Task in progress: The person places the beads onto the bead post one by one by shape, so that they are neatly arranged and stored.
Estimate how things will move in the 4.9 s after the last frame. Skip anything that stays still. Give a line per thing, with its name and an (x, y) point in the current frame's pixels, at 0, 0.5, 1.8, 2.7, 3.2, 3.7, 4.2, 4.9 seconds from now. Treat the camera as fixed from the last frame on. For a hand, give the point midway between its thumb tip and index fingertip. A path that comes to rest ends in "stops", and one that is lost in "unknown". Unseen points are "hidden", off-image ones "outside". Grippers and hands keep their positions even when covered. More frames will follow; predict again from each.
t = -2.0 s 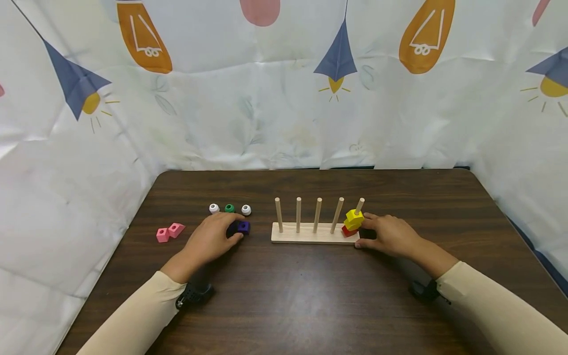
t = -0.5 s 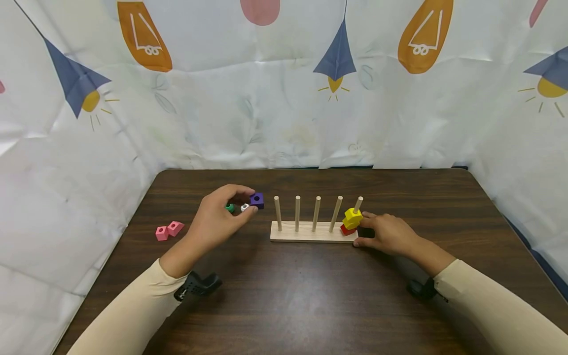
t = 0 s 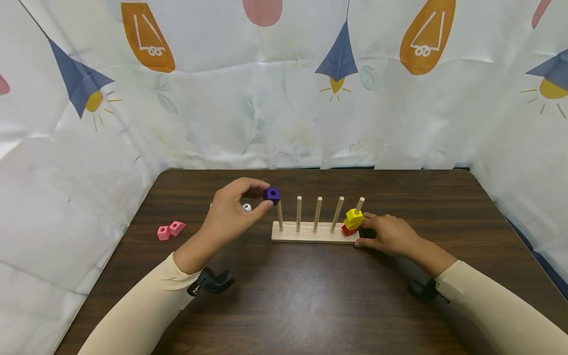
purple cube bead: (272, 196) (288, 188) (337, 191) (341, 201) (339, 212) (335, 222) (333, 227) (332, 230)
left hand: (260, 197) (277, 189) (329, 192) (334, 203) (329, 209) (324, 218) (321, 220) (317, 226)

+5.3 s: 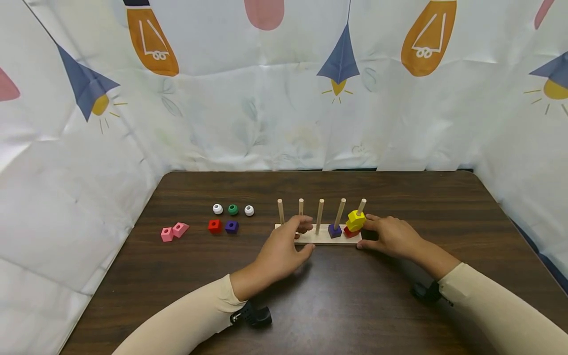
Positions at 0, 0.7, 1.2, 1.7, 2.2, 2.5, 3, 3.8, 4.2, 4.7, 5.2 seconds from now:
purple cube bead: (232, 227) (232, 227) (232, 227) (232, 226) (237, 218) (245, 213) (256, 204) (281, 195) (296, 195) (312, 195) (328, 196)
left hand: (305, 235) (245, 233) (222, 229) (221, 228) (228, 221) (235, 215) (246, 208) (272, 198) (286, 199) (304, 200) (321, 199)

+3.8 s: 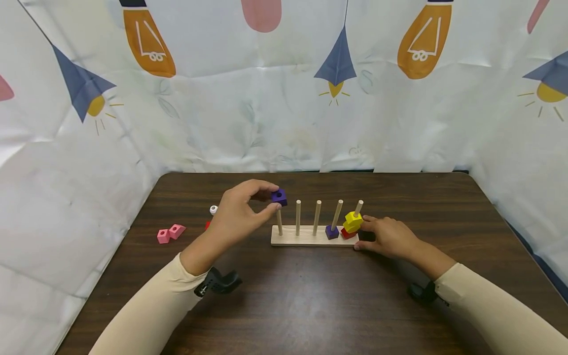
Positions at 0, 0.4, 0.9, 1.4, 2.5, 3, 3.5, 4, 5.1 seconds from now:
purple cube bead: (279, 196) (293, 196) (309, 196) (325, 197) (345, 197) (340, 206) (338, 216) (333, 227) (333, 228)
left hand: (269, 200) (283, 200) (301, 201) (318, 201) (339, 199) (334, 207) (326, 206) (323, 220) (307, 235)

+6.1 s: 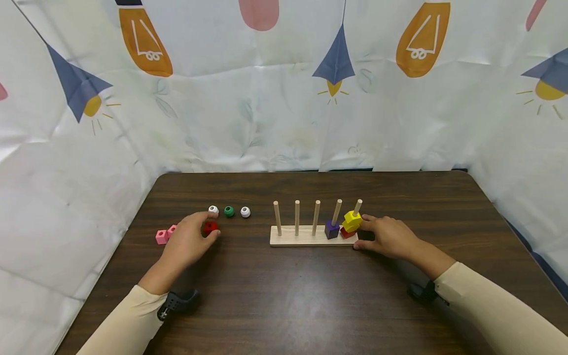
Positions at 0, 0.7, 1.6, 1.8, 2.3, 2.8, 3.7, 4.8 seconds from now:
red cube bead: (211, 228) (211, 227) (234, 212) (242, 211) (254, 202) (270, 199) (303, 196) (336, 194)
left hand: (206, 225) (203, 228) (226, 214) (233, 213) (247, 206) (263, 201) (296, 198) (331, 195)

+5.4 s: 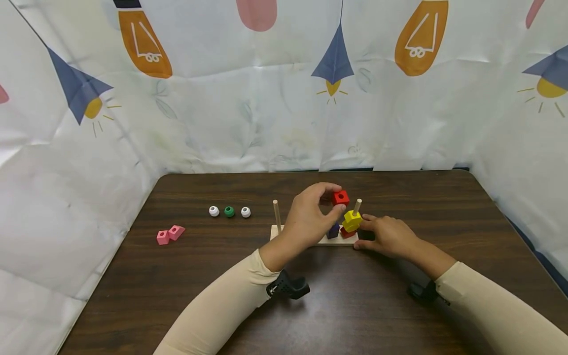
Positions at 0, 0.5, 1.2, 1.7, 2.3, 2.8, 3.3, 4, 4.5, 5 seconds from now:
red cube bead: (341, 198) (338, 207) (335, 220) stops
white round bead: (246, 212) (246, 212) (246, 212) (246, 212) (246, 212) (246, 212) (246, 212) (244, 212) (248, 210) (255, 200)
left hand: (336, 199) (332, 206) (325, 215) (322, 218) (308, 231) (268, 237) (232, 218) (236, 213) (240, 210) (248, 200)

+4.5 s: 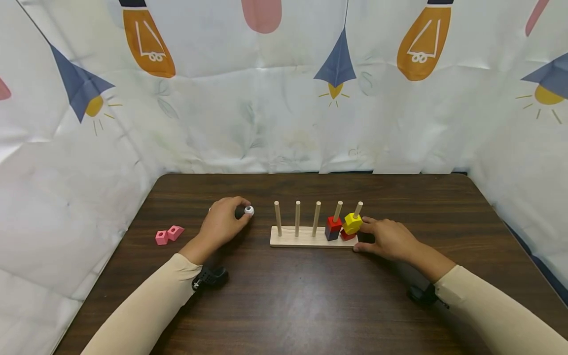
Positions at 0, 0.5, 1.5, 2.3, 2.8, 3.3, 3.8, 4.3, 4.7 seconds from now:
white round bead: (249, 211) (257, 201) (280, 192) (307, 197) (316, 198) (320, 205) (317, 214) (315, 226) (314, 232)
left hand: (240, 210) (249, 201) (272, 192) (300, 197) (310, 200) (313, 205) (308, 208) (306, 220) (305, 228)

